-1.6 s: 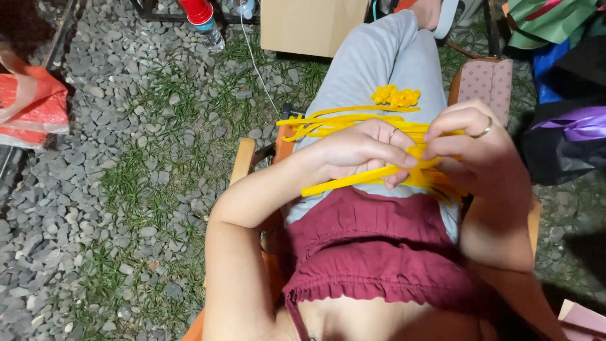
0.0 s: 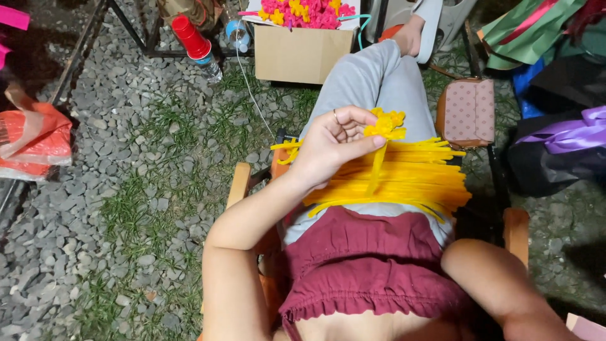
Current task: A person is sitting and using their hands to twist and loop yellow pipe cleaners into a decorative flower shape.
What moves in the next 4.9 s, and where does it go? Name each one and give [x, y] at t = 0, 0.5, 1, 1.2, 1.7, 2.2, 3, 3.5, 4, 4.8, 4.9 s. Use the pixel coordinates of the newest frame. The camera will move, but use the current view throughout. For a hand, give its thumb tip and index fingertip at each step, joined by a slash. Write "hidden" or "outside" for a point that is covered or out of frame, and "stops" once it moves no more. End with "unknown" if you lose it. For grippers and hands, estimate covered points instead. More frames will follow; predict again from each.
yellow pipe cleaner flower: [383, 128] [346, 119] [310, 134] [354, 134] [379, 127] [385, 133] [389, 136] [387, 135] [385, 133] [391, 139] [388, 132]
left hand: [381, 144]/[377, 124] [348, 135]/[341, 113] [318, 147]/[307, 126] [356, 150]/[346, 126] [376, 133]/[371, 123] [378, 134]/[375, 128] [382, 145]/[378, 130] [387, 145]/[383, 126] [383, 139]/[379, 121] [380, 145]/[385, 137] [377, 138]/[377, 125]

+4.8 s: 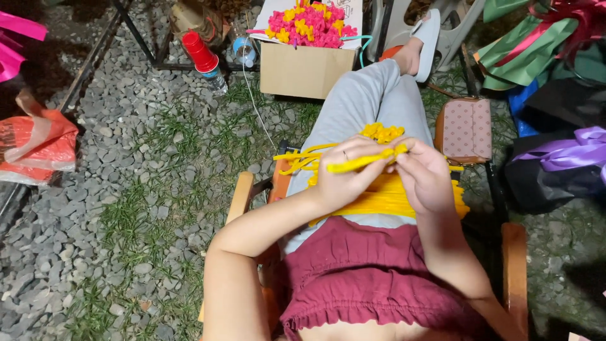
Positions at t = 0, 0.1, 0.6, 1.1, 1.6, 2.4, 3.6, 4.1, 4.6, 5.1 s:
yellow pipe cleaner flower: [395, 152] [392, 145] [397, 149] [392, 143] [391, 147] [396, 159] [397, 167] [399, 156] [397, 152] [396, 152]
left hand: [385, 157]/[389, 149] [382, 150]/[381, 137] [388, 156]/[389, 146] [390, 157]/[386, 139] [384, 158]/[383, 154] [391, 165]/[390, 165] [393, 175]/[387, 175] [392, 162]/[391, 158] [393, 158]/[393, 155] [392, 157]/[392, 154]
right hand: [398, 158]/[396, 156] [396, 155]/[403, 146] [402, 151]/[399, 155] [399, 151]/[402, 155] [403, 152]/[405, 152] [419, 147]/[415, 139] [415, 147]/[411, 153] [420, 142]/[423, 140] [428, 141]/[423, 136] [425, 142]/[421, 136]

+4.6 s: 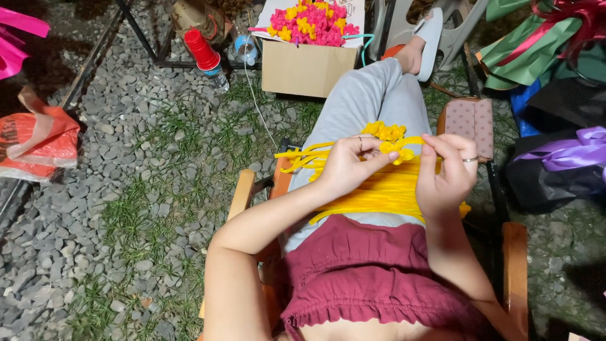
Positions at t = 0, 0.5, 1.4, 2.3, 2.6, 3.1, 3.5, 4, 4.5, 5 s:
yellow pipe cleaner flower: [398, 152] [397, 151] [397, 143] [395, 146] [399, 148] [396, 153] [395, 180] [395, 176] [396, 167] [400, 178]
left hand: [394, 157]/[394, 155] [393, 157]/[393, 154] [388, 151]/[391, 145] [389, 151]/[394, 147] [392, 154]/[398, 149] [389, 159]/[391, 155] [384, 184]/[380, 187] [389, 176]/[380, 177] [393, 172]/[386, 172] [394, 178]/[394, 182]
right hand: [429, 141]/[424, 136] [426, 141]/[422, 136] [406, 147]/[416, 144] [392, 157]/[399, 152] [394, 158]/[400, 154] [450, 164]/[406, 156] [407, 174]/[402, 173] [403, 180]/[401, 169] [406, 168]/[406, 165] [409, 173]/[406, 174]

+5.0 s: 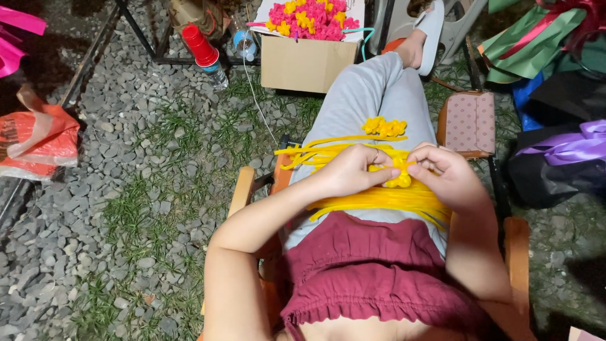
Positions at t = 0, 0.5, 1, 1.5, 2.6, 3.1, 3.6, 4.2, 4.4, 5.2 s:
yellow pipe cleaner flower: [400, 172] [400, 153] [399, 157] [394, 165] [399, 157] [394, 164] [394, 168] [392, 177] [395, 179] [397, 192]
left hand: [393, 173]/[393, 176] [392, 160]/[389, 152] [394, 164]/[387, 159] [389, 167]/[388, 170] [391, 166]/[391, 155] [388, 167]/[386, 170] [390, 173]/[388, 170] [393, 182]/[388, 177] [392, 184]/[388, 179] [397, 199]/[393, 196]
right hand: [409, 168]/[406, 169] [404, 155]/[402, 157] [402, 155]/[401, 157] [399, 163]/[401, 164] [403, 156]/[399, 156] [397, 162]/[398, 162] [402, 170]/[405, 163] [405, 174]/[406, 169] [403, 174]/[403, 175] [404, 187]/[408, 187]

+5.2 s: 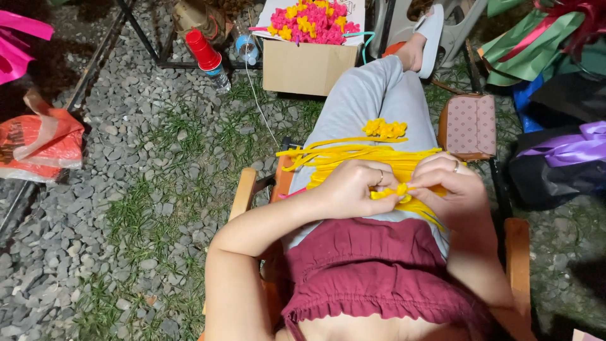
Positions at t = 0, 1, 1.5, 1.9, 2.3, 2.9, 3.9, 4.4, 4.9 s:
yellow pipe cleaner flower: [398, 192] [402, 170] [399, 159] [395, 156] [394, 156] [398, 156] [401, 185] [400, 164] [399, 174]
left hand: [397, 199]/[394, 196] [401, 176]/[406, 153] [395, 168]/[397, 152] [388, 162]/[392, 149] [395, 163]/[400, 149] [389, 158]/[394, 149] [399, 193]/[407, 191] [393, 167]/[400, 158] [394, 174]/[399, 164]
right hand: [404, 187]/[409, 187] [419, 167]/[415, 161] [405, 165]/[407, 154] [399, 171]/[407, 147] [402, 172]/[408, 146] [412, 160]/[413, 145] [416, 180]/[415, 175] [405, 173]/[409, 163] [410, 178]/[409, 173]

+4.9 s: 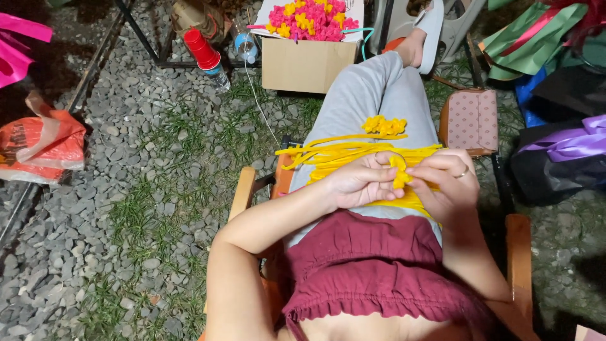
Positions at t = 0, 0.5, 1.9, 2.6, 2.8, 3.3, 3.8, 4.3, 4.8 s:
yellow pipe cleaner flower: [400, 173] [402, 188] [399, 179] [399, 169] [397, 166] [395, 157] stops
left hand: [395, 173]/[400, 162] [393, 187]/[399, 175] [393, 178]/[398, 166] [393, 171]/[397, 160] [392, 170]/[396, 155] [395, 171]/[395, 146] [392, 164]/[396, 150] [396, 164]/[399, 146] [391, 163]/[391, 151]
right hand: [410, 177]/[410, 172] [407, 172]/[404, 175] [406, 173]/[404, 175] [409, 166]/[404, 169] [404, 164]/[400, 166] [408, 160]/[407, 156] [407, 159]/[409, 157] [405, 158]/[403, 164] [406, 159]/[412, 147]

